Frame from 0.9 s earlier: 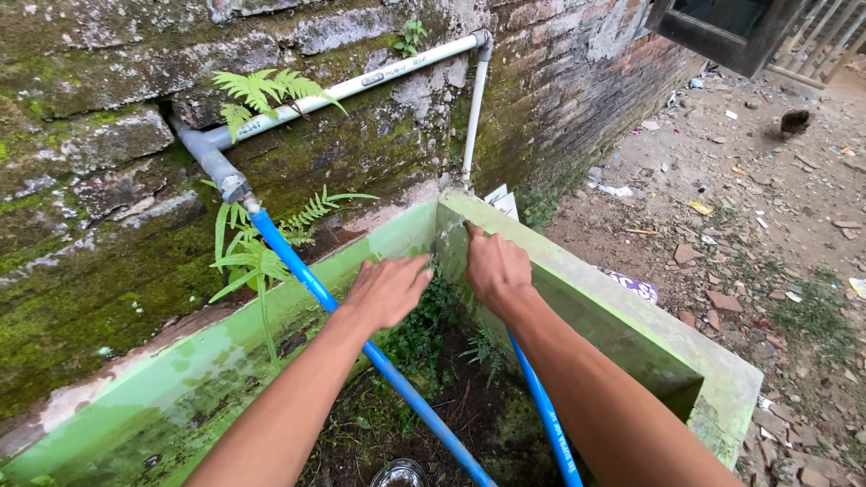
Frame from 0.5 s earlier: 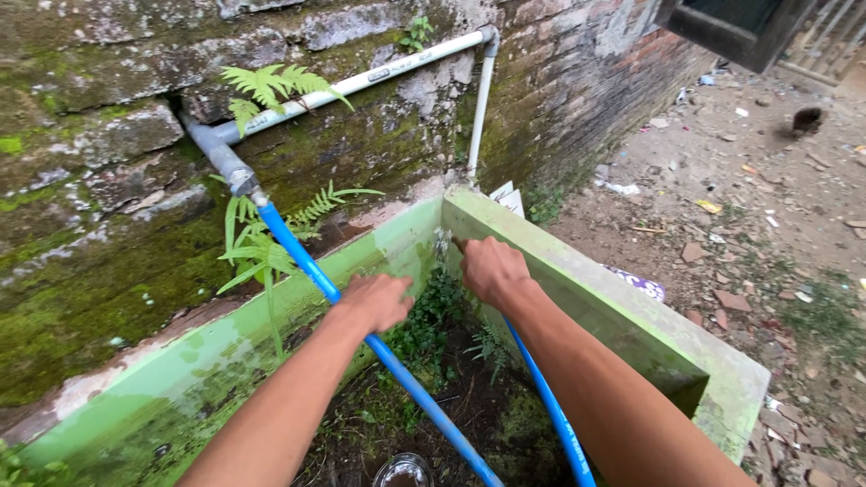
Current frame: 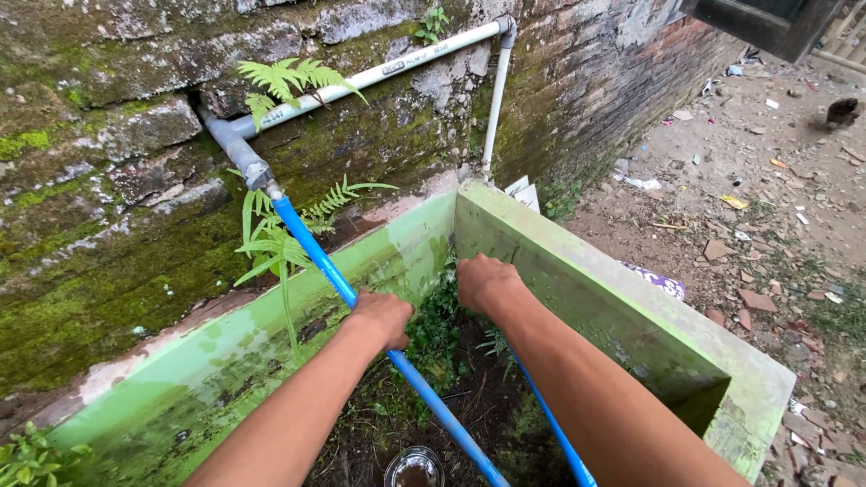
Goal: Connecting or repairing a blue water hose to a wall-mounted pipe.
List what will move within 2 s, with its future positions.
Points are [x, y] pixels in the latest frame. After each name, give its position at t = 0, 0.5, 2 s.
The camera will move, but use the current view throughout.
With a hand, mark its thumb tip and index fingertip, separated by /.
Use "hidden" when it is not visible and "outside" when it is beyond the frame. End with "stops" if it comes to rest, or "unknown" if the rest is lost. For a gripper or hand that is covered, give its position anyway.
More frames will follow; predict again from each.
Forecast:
blue water hose: [552, 421] [562, 450] [557, 421]
left hand: [400, 347]/[390, 337] [403, 357]/[400, 346] [446, 275]/[453, 272]

